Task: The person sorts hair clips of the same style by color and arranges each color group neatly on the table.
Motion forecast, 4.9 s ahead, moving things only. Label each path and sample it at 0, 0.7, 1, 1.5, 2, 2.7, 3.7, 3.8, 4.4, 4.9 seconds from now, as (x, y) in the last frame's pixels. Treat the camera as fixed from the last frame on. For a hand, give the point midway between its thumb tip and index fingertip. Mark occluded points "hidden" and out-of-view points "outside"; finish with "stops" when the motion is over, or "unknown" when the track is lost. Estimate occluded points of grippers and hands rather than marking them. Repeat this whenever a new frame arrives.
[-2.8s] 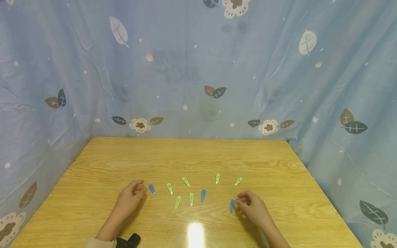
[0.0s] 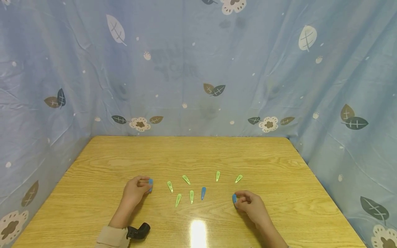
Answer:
blue snap hair clip: (151, 185) (158, 180) (163, 174) (173, 165) (178, 159) (180, 157) stops
left hand: (150, 183) (157, 178) (163, 172) (173, 161) (179, 156) (181, 156) stops

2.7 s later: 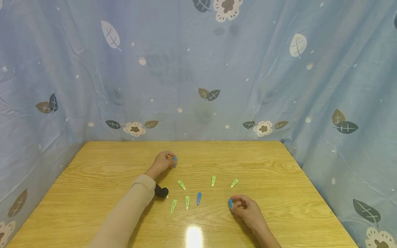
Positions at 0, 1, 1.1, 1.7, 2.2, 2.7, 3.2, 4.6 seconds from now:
blue snap hair clip: (231, 205) (231, 205) (231, 205) (231, 204) (231, 202) (223, 191) (209, 181) (182, 161)
right hand: (232, 206) (233, 206) (233, 206) (233, 205) (234, 203) (224, 192) (210, 181) (182, 161)

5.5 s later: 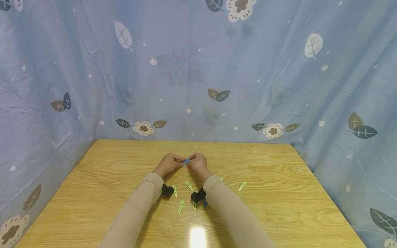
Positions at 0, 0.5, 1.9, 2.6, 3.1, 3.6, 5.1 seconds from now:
right hand: (189, 162) (189, 163) (196, 173) (208, 193) (210, 199) stops

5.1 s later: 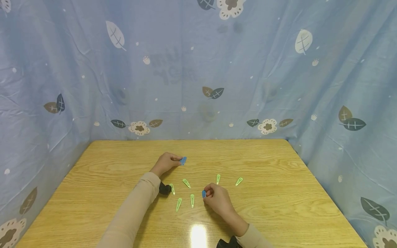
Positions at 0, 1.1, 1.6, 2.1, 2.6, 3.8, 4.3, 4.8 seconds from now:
blue snap hair clip: (204, 195) (204, 188) (198, 180) (192, 168) (190, 164) (187, 161) stops
right hand: (206, 198) (205, 186) (199, 178) (194, 167) (191, 162) (188, 161) (192, 162) (196, 170)

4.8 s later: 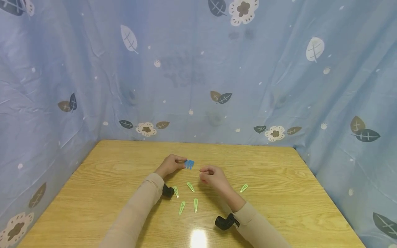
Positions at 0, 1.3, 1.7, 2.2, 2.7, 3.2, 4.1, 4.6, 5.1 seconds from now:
light green snap hair clip: (176, 192) (176, 192) (176, 192) (177, 190) (176, 189) (175, 188) (175, 188) (174, 187) (174, 183)
left hand: (187, 163) (174, 186) (175, 190) (177, 192) (177, 192) (176, 191) (176, 189) (175, 187) (174, 183)
right hand: (201, 174) (249, 188) (250, 189) (247, 190) (248, 191) (246, 190) (245, 187) (243, 184) (243, 184)

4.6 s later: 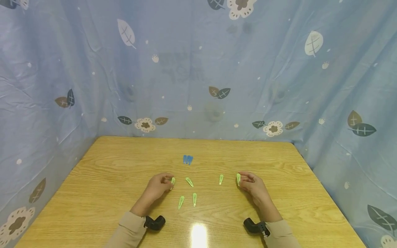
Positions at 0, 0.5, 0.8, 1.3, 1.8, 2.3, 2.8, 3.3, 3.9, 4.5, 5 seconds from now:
light green snap hair clip: (173, 182) (173, 179) (174, 176) (181, 168) (183, 167) stops
light green snap hair clip: (238, 179) (238, 179) (239, 179) (238, 179) (238, 179) (238, 180) (239, 179) (239, 179) (232, 176) (212, 173) (198, 169)
left hand: (174, 182) (173, 178) (174, 174) (181, 166) (185, 165) stops
right hand: (241, 179) (241, 179) (241, 179) (240, 179) (240, 179) (241, 179) (241, 179) (241, 179) (234, 177) (214, 173) (199, 169)

